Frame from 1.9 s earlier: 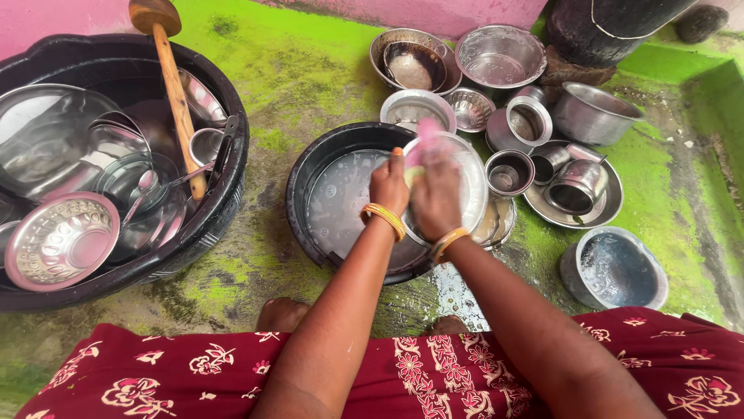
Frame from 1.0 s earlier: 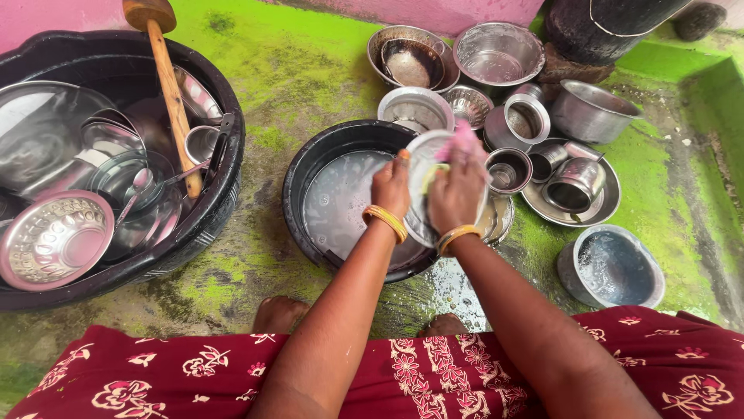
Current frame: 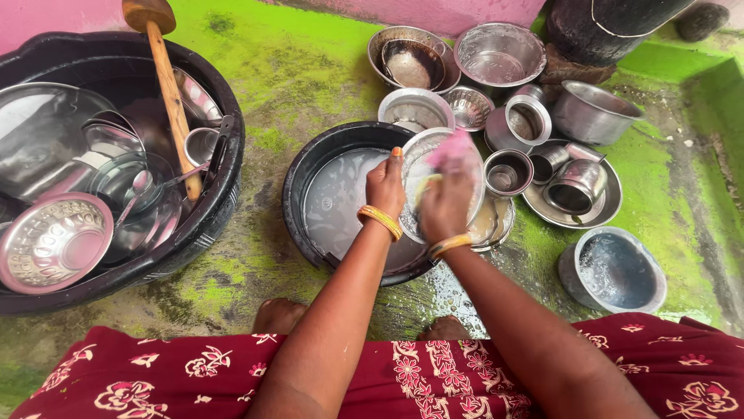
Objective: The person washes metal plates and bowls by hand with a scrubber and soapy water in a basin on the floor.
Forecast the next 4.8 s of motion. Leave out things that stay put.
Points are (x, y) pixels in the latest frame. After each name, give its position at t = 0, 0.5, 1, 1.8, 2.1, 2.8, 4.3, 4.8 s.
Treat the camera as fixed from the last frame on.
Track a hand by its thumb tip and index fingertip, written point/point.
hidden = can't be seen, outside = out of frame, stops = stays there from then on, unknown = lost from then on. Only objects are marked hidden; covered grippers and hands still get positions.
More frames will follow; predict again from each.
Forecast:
round steel plate: (442, 186) (439, 185) (439, 188) (436, 188) (434, 191) (400, 177) (420, 110) (420, 145)
pink and yellow scrubber: (445, 161) (413, 151) (434, 154) (423, 150) (405, 150) (434, 157) (383, 92) (386, 135)
left hand: (396, 148)/(405, 174) (393, 148)/(404, 165) (393, 152)/(404, 167) (386, 148)/(395, 177) (387, 151)/(400, 168) (358, 149)/(366, 157) (363, 84)/(383, 77) (364, 132)/(388, 138)
right hand: (431, 180)/(445, 152) (398, 201)/(404, 163) (417, 190)/(425, 151) (410, 195)/(412, 168) (395, 207)/(398, 170) (423, 175)/(418, 150) (388, 140)/(382, 101) (392, 179)/(383, 146)

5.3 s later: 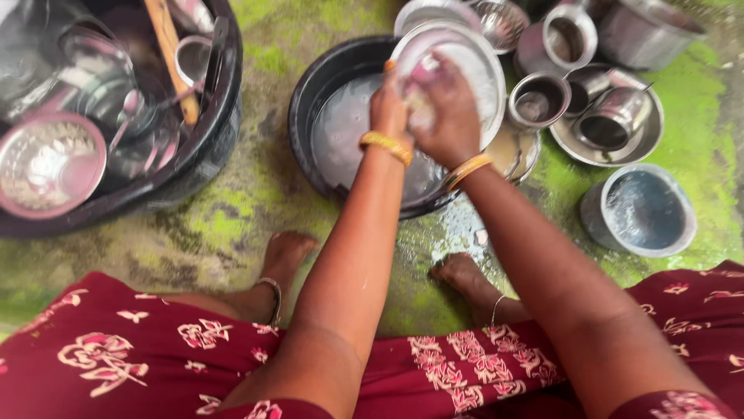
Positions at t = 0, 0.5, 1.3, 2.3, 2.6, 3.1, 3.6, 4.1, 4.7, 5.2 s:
round steel plate: (448, 88) (456, 93) (461, 87) (450, 79) (461, 77) (464, 69) (469, 63) (469, 63) (470, 67) (453, 77)
pink and yellow scrubber: (420, 93) (444, 78) (436, 80) (465, 56) (433, 66) (433, 67) (447, 57) (447, 56) (444, 64) (450, 53)
left hand: (387, 67)/(411, 73) (400, 64)/(424, 74) (407, 64)/(429, 73) (397, 57)/(405, 55) (412, 57)/(430, 69) (409, 44)/(429, 49) (414, 40)/(433, 41) (416, 40)/(430, 39) (418, 45)/(434, 40) (404, 45)/(414, 43)
right hand: (416, 116)/(418, 82) (436, 83)/(440, 57) (432, 97)/(442, 60) (453, 56)/(469, 31) (425, 79)/(433, 54) (428, 78)/(435, 46) (433, 68)/(442, 38) (432, 69)/(443, 38) (429, 76)/(435, 47) (440, 61)/(450, 30)

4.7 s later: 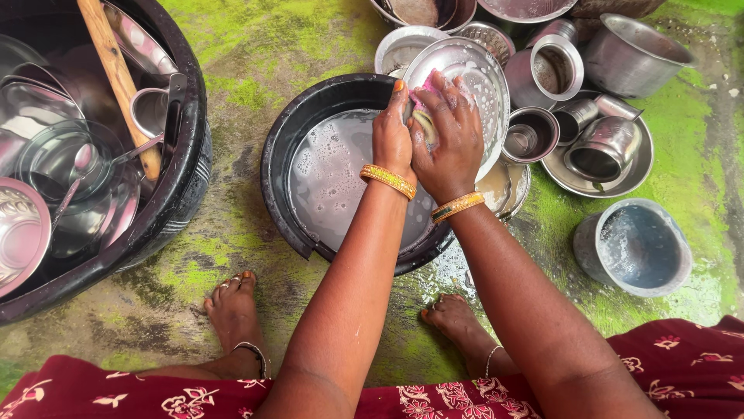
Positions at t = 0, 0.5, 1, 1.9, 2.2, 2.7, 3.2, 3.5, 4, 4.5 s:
round steel plate: (455, 108) (438, 116) (443, 79) (406, 83) (355, 48) (348, 84) (344, 148) (344, 147) (404, 58) (415, 72)
pink and yellow scrubber: (427, 112) (433, 98) (405, 59) (438, 36) (418, 56) (417, 88) (411, 143) (411, 147) (386, 81) (388, 37)
small black plastic basin: (362, 175) (362, 175) (362, 175) (362, 175) (362, 175) (385, 187) (386, 245) (385, 246) (383, 237) (383, 237)
left hand: (400, 87)/(416, 79) (386, 86)/(396, 81) (373, 52)/(394, 47) (352, 54)/(374, 68) (290, 18)/(313, 28) (292, 49)/(289, 64) (294, 125)/(310, 131) (292, 127)/(309, 129) (344, 54)/(368, 72) (345, 25)/(377, 47)
right hand: (412, 123)/(417, 95) (423, 106)/(432, 75) (398, 77)/(393, 43) (432, 37)/(432, 22) (415, 53)/(411, 49) (410, 92)/(414, 87) (404, 151)/(409, 145) (407, 157)/(411, 145) (383, 101)/(375, 62) (383, 43)/(378, 11)

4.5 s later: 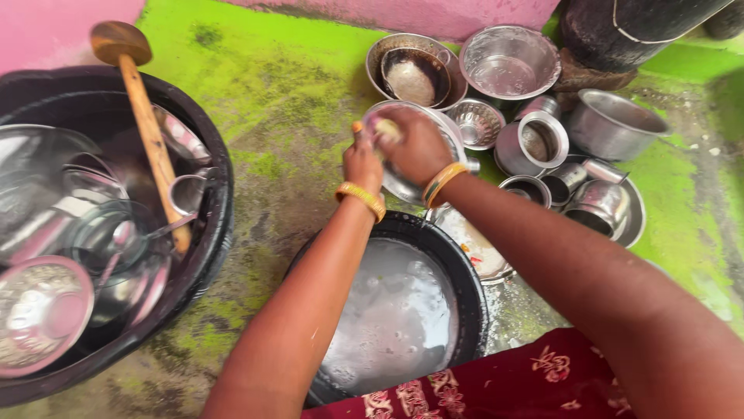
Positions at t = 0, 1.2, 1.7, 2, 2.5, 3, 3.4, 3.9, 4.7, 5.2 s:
round steel plate: (414, 151) (436, 180) (440, 171) (447, 177) (444, 197) (448, 198) (443, 201) (441, 213) (451, 211) (461, 215)
pink and yellow scrubber: (385, 130) (415, 174) (442, 165) (439, 161) (479, 173) (444, 180) (417, 190) (417, 192) (427, 194) (445, 194)
left hand: (350, 119)/(379, 132) (381, 147)/(402, 174) (386, 144)/(406, 172) (388, 152)/(413, 172) (396, 158)/(404, 193) (396, 160)/(415, 185) (386, 158)/(412, 180) (391, 174)/(413, 195) (403, 168)/(414, 205) (424, 173)/(430, 197)
right hand: (380, 136)/(376, 111) (413, 182)/(415, 156) (435, 172)/(440, 146) (429, 169)/(433, 143) (460, 169)/(472, 149) (425, 195)/(435, 162) (406, 206)/(408, 172) (414, 207)/(418, 181) (424, 214)/(429, 184) (438, 213)/(447, 180)

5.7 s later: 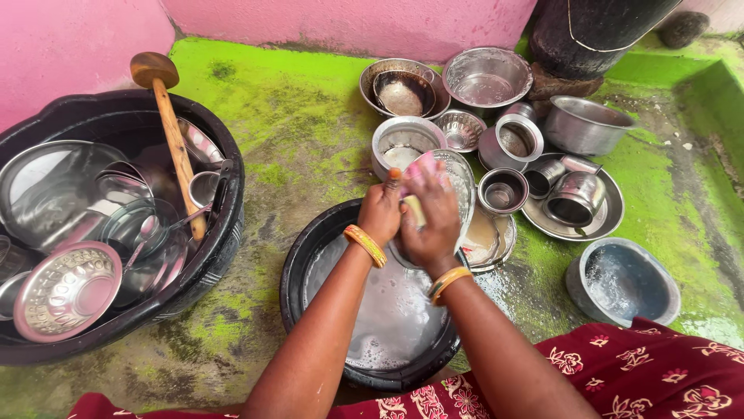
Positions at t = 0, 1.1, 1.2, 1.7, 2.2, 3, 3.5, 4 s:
round steel plate: (434, 209) (415, 204) (395, 184) (428, 229) (428, 236) (426, 235) (441, 226) (443, 218)
pink and yellow scrubber: (417, 196) (451, 210) (428, 223) (454, 204) (435, 199) (417, 204) (540, 236) (560, 310)
left hand: (391, 171)/(406, 201) (381, 177)/(389, 206) (355, 172)/(371, 199) (398, 187)/(395, 218) (401, 190)/(393, 224) (391, 192)/(403, 215) (399, 192)/(413, 202) (400, 183)/(409, 211)
right hand: (411, 205)/(412, 180) (447, 204)/(456, 191) (423, 222)/(437, 199) (447, 190)/(455, 173) (423, 198)/(430, 177) (408, 210)/(417, 193) (542, 225)/(547, 229) (555, 291)/(556, 297)

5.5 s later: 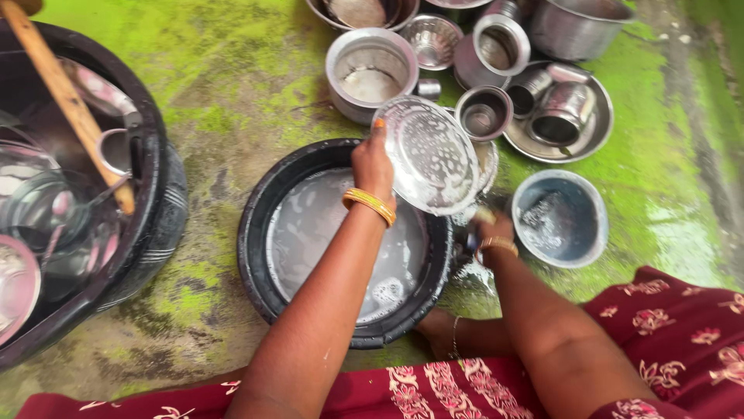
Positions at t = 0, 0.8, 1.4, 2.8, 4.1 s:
round steel plate: (425, 155) (425, 159) (420, 139) (432, 140) (416, 150)
pink and yellow scrubber: (477, 227) (475, 225) (499, 188) (463, 107) (454, 119)
blue-grey metal pot: (558, 218) (503, 228) (534, 213) stops
left hand: (379, 123)/(395, 136) (381, 127)/(396, 132) (363, 110)/(382, 125) (370, 107)/(382, 147) (370, 121)/(378, 160)
right hand: (475, 220)/(484, 212) (476, 203)/(469, 200) (486, 180)/(501, 181) (454, 116)/(469, 76) (451, 115)/(458, 90)

